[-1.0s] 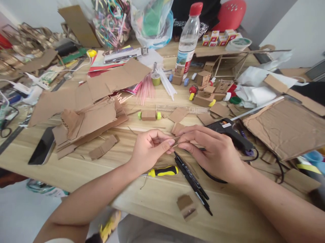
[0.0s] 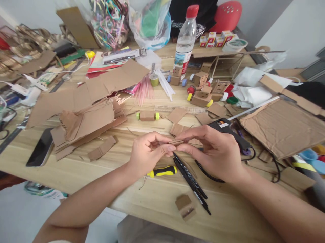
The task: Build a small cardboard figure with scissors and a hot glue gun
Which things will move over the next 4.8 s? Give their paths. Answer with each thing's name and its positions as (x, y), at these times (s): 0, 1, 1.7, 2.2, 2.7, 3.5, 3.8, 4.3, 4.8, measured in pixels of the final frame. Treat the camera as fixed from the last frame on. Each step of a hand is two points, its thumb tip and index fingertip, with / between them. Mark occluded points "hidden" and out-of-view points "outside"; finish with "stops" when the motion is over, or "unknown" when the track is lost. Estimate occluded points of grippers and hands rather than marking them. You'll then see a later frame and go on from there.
small foldable brown cardboard strip: (175, 142) (174, 142) (176, 147) (176, 148) (172, 147) (172, 136) (170, 134) (175, 133) (169, 138)
left hand: (183, 144)/(170, 145) (180, 140)/(169, 148) (175, 148)/(174, 156) (175, 147)/(173, 156) (171, 146)/(170, 152) (165, 145)/(165, 138) (165, 136)/(166, 131) (175, 142)/(166, 139) (178, 140)/(160, 138)
right hand: (176, 144)/(178, 143) (173, 141)/(171, 149) (174, 150)/(181, 158) (173, 150)/(180, 159) (172, 148)/(179, 159) (178, 134)/(190, 145) (175, 134)/(179, 145) (176, 134)/(168, 135) (172, 139)/(168, 142)

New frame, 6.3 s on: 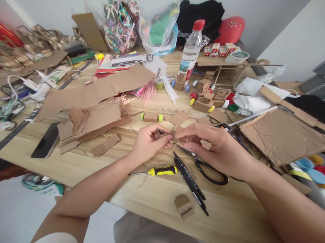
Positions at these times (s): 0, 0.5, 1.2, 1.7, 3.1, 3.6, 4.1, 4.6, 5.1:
left hand: (179, 138)/(169, 137) (170, 137)/(177, 123) (175, 143)/(189, 125) (176, 142)/(174, 130) (173, 136)/(167, 128) (175, 134)/(168, 129) (177, 142)/(167, 132) (179, 143)/(171, 133) (176, 135)/(167, 129)
right hand: (181, 142)/(173, 140) (180, 138)/(177, 143) (178, 143)/(173, 146) (179, 141)/(173, 145) (180, 137)/(172, 135) (179, 138)/(169, 134) (179, 135)/(173, 140) (182, 134)/(176, 138) (180, 136)/(169, 134)

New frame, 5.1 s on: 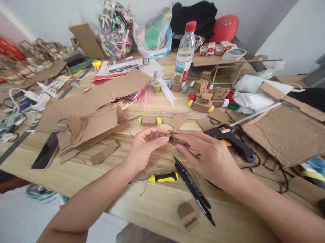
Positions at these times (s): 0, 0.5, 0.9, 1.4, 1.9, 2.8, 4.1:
small foldable brown cardboard strip: (172, 138) (173, 139) (172, 141) (172, 141) (173, 143) (175, 145) (175, 147)
left hand: (174, 140)/(165, 134) (175, 143)/(167, 135) (175, 146)/(170, 139) (175, 148)/(172, 143) (171, 149)/(175, 150) (174, 154)/(175, 148) (172, 153)/(171, 146)
right hand: (178, 141)/(167, 139) (179, 142)/(173, 145) (178, 143)/(174, 145) (175, 146)/(170, 141) (175, 148)/(170, 141) (177, 149)/(164, 138) (175, 151)/(171, 143)

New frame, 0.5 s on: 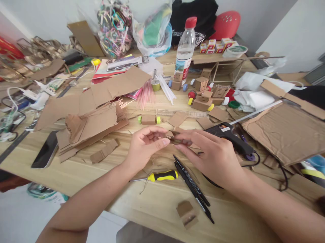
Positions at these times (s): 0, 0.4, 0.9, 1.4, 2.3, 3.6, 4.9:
small foldable brown cardboard strip: (172, 138) (171, 139) (172, 139) (172, 141) (174, 144) (174, 145) (168, 138)
left hand: (174, 141)/(166, 133) (174, 144)/(170, 137) (174, 146)/(172, 141) (170, 148)/(174, 148) (173, 152)/(174, 146) (171, 151)/(170, 144) (172, 143)/(168, 135)
right hand: (179, 141)/(173, 143) (178, 141)/(173, 143) (174, 145)/(170, 140) (174, 146)/(169, 140) (176, 148)/(163, 136) (174, 150)/(170, 142) (173, 145)/(166, 142)

